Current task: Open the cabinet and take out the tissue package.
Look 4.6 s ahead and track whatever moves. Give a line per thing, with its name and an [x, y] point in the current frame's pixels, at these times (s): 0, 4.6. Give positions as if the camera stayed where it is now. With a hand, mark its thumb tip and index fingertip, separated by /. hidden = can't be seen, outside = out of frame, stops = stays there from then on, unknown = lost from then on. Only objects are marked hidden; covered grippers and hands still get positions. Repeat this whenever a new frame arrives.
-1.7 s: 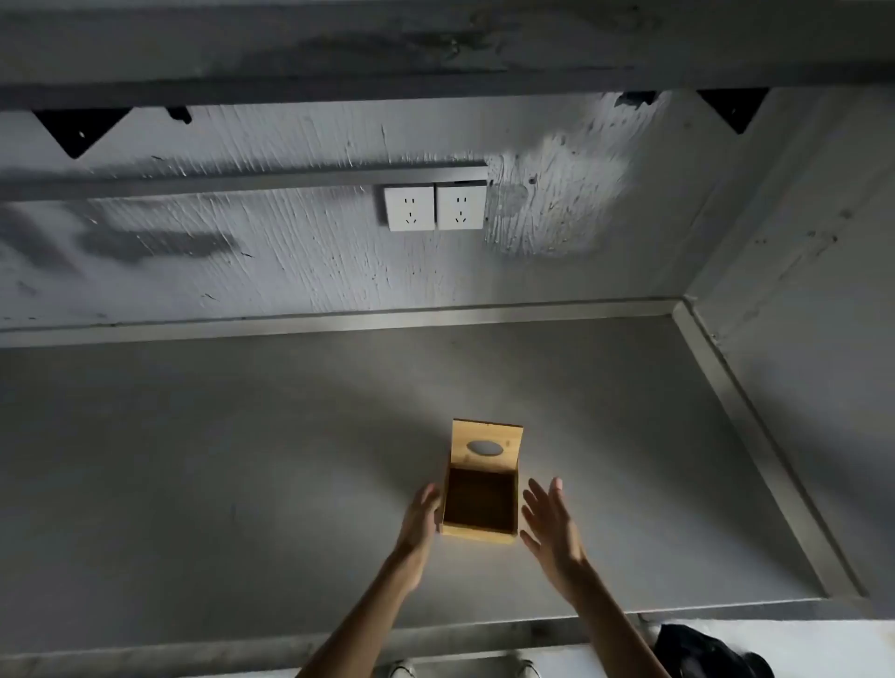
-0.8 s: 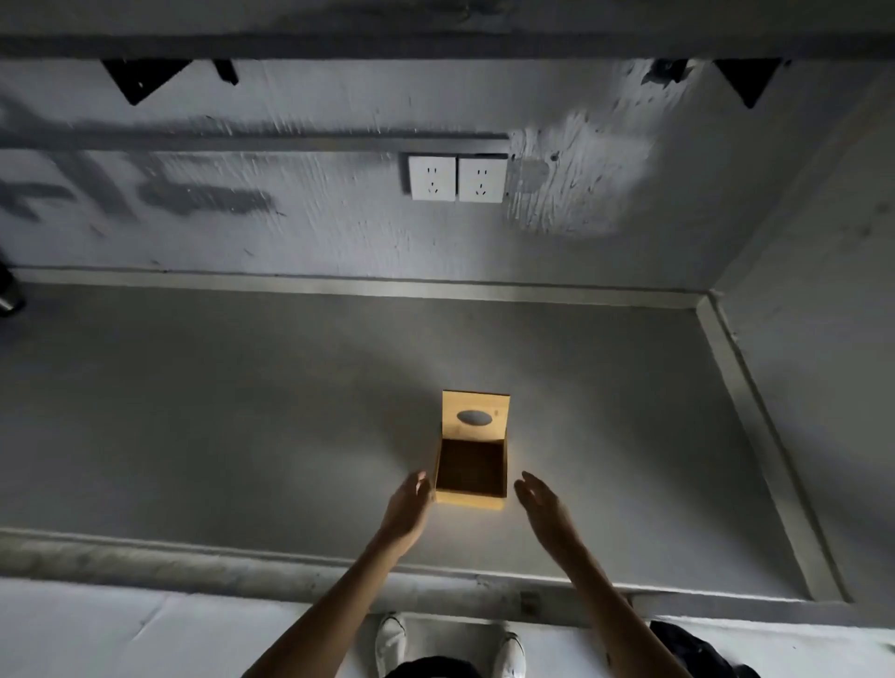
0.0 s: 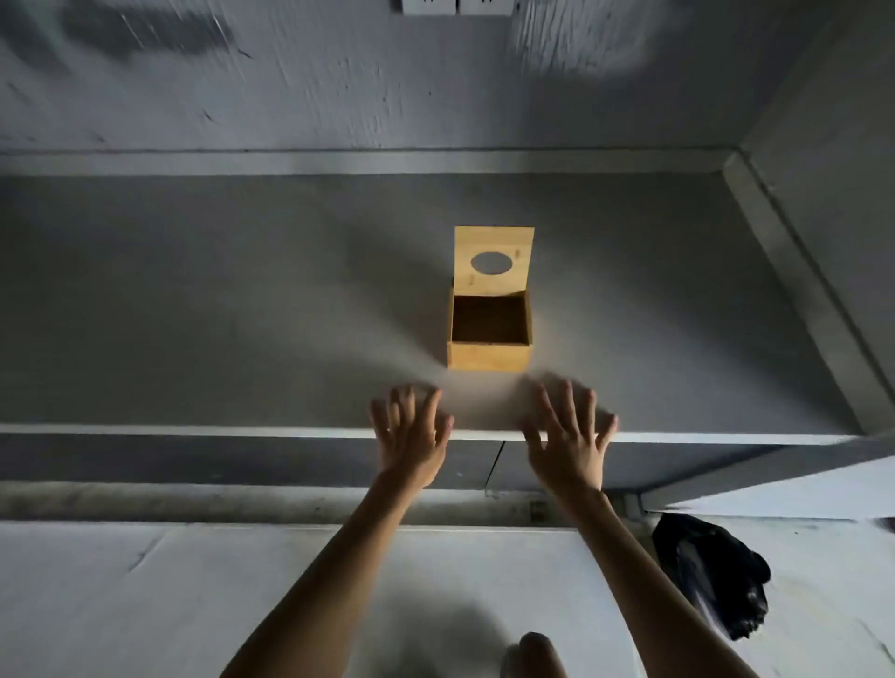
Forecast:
dark gray cabinet door: [378, 463] [214, 615]
left hand: [449, 419]/[436, 393] [246, 509]/[192, 529]
right hand: [525, 423]/[536, 386] [351, 489]/[348, 470]

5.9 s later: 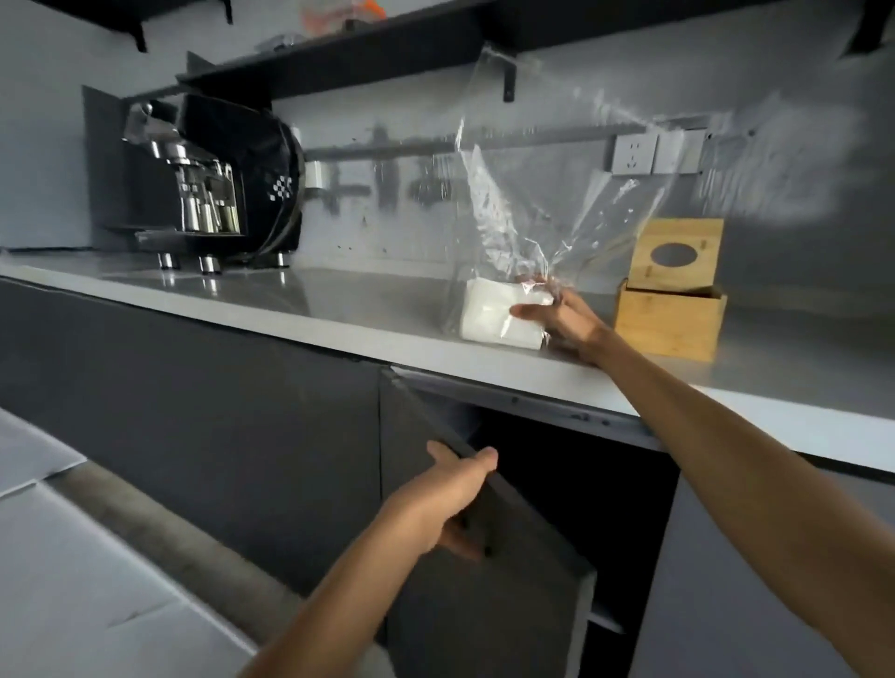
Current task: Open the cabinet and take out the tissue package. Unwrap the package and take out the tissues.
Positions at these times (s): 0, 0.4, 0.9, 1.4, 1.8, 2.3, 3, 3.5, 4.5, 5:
dark gray cabinet door: [482, 559] [493, 536] [503, 513] [503, 513] [503, 513] hidden hidden hidden hidden hidden
clear plastic bag: [545, 217] [540, 210] [563, 217] [555, 239] [559, 261] [561, 265] [522, 136] [523, 158] [491, 174] [481, 163]
stack of white tissues: [503, 313] [507, 317] [502, 317] [503, 291] [509, 305] [510, 297] [508, 142] [509, 168] [523, 174] [502, 167]
right hand: [510, 312]/[513, 286] [519, 321]/[519, 294] [515, 323]/[522, 291] [521, 313]/[526, 294] [525, 298]/[526, 322] [520, 282]/[521, 295] [552, 114]/[554, 145] [556, 160]/[561, 194] [556, 202]/[560, 205] [573, 243]/[575, 250]

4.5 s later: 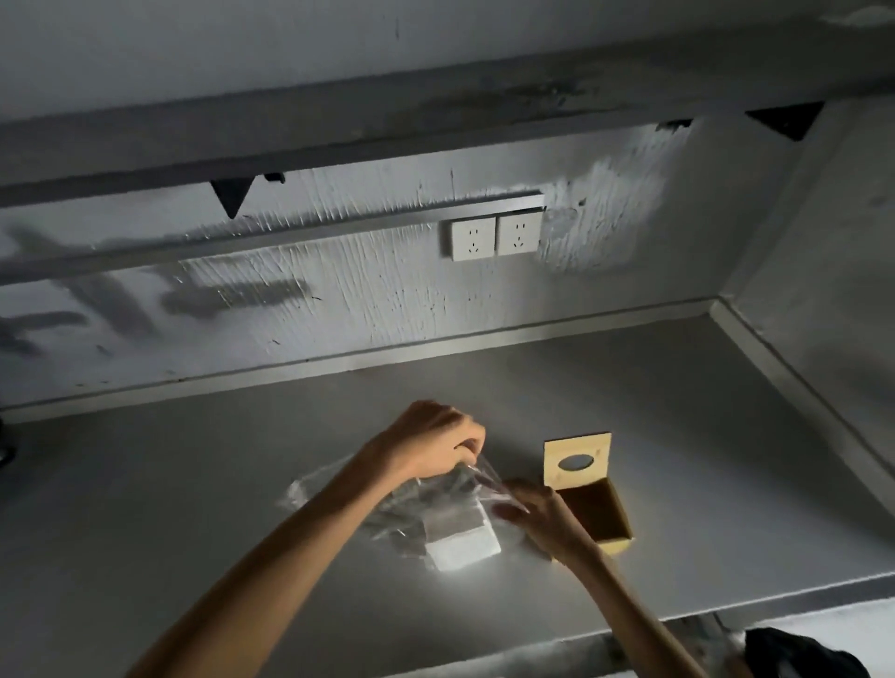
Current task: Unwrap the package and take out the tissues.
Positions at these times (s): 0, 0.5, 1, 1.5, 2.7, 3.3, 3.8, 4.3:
clear plastic bag: [406, 510] [384, 497] [373, 491] [379, 488] [410, 486] [409, 510] [395, 539] [409, 540]
stack of white tissues: [460, 534] [429, 526] [413, 520] [415, 527] [401, 528] [395, 567] [395, 567] [376, 581]
left hand: [472, 455]/[469, 449] [425, 446]/[425, 446] [396, 429]/[395, 435] [358, 421]/[361, 431] [351, 477]/[348, 475] [353, 496]/[365, 487] [381, 508]/[386, 495] [365, 511]/[407, 484]
right hand: [490, 514]/[485, 492] [510, 523]/[507, 511] [478, 523]/[492, 519] [492, 530]/[497, 527] [493, 461]/[482, 453] [452, 489]/[467, 427] [443, 574]/[424, 575] [408, 590]/[412, 580]

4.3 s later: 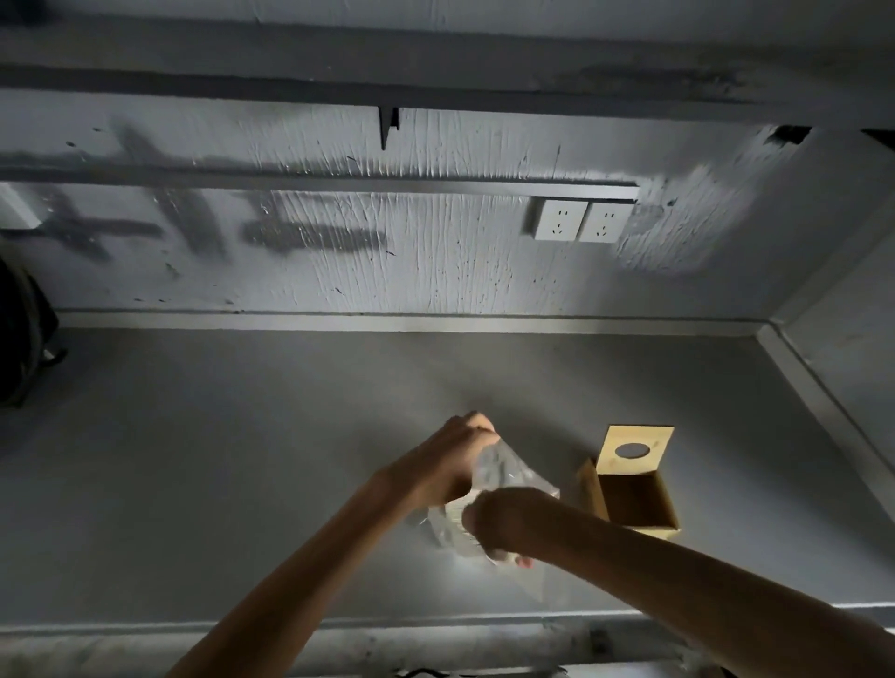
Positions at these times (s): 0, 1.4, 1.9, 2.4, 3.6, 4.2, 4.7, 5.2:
clear plastic bag: [496, 489] [507, 527] [509, 510] [518, 492] [482, 444] [475, 445] [498, 473] [498, 473]
stack of white tissues: [459, 523] hidden hidden [471, 513] [544, 432] [707, 414] [780, 439] [845, 473]
left hand: [457, 456]/[495, 438] [475, 450]/[516, 423] [478, 434]/[517, 412] [409, 418]/[405, 399] [388, 426]/[395, 427] [460, 527]/[477, 518] [718, 452]/[642, 433] [841, 500]/[777, 422]

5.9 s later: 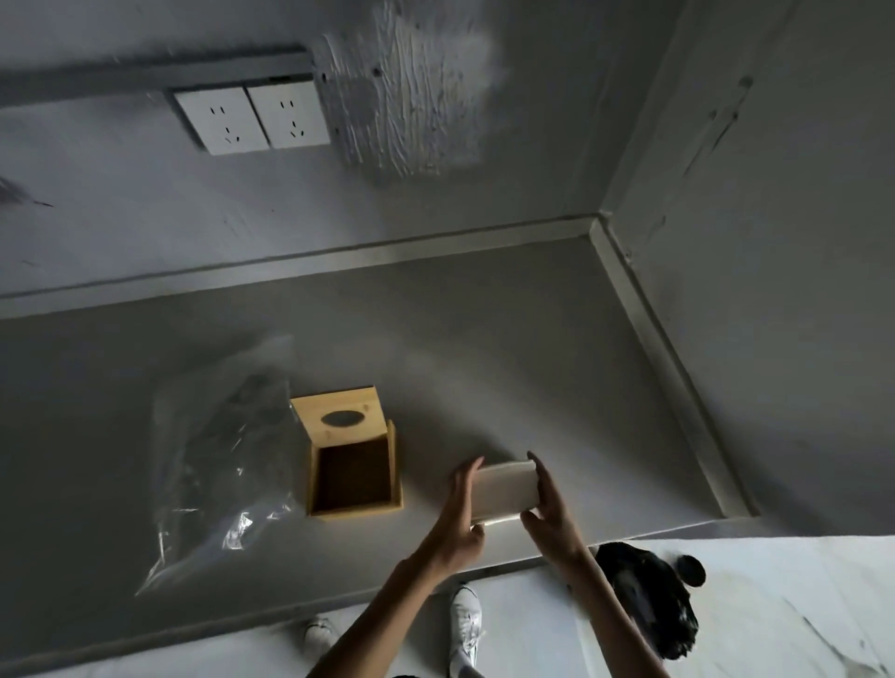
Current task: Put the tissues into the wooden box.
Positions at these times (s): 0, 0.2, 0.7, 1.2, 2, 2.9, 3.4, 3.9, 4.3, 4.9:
stack of white tissues: [503, 491] [504, 487] [502, 466] [488, 430] [503, 506] [510, 521] [502, 508] [494, 519] [501, 528] [487, 533]
left hand: [472, 527]/[481, 459] [479, 521]/[477, 451] [494, 475]/[475, 430] [472, 420]/[450, 413] [482, 526]/[481, 498] [479, 540]/[487, 498] [471, 518]/[489, 471] [472, 532]/[475, 499] [475, 545]/[475, 513] [474, 544]/[470, 500]
right hand: [528, 522]/[529, 460] [520, 523]/[527, 449] [514, 478]/[527, 448] [505, 418]/[518, 416] [518, 524]/[537, 479] [520, 466]/[494, 429] [501, 479]/[501, 446] [511, 562]/[495, 515] [514, 542]/[505, 505] [511, 620]/[485, 538]

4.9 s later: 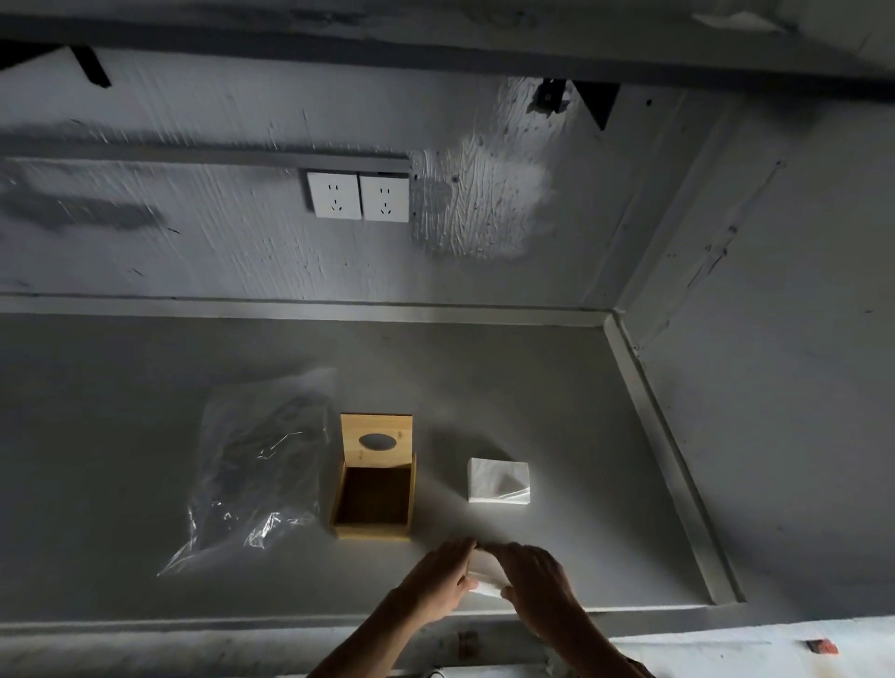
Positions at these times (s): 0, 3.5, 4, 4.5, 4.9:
stack of white tissues: [487, 573] [369, 502] stops
left hand: [475, 579]/[475, 538] [349, 528]/[353, 493] [479, 467]/[465, 455] [481, 482]/[463, 458] [486, 503]/[477, 478]
right hand: [502, 659]/[486, 574] [368, 494]/[356, 481] [506, 488]/[525, 480] [510, 503]/[522, 474] [517, 516]/[522, 482]

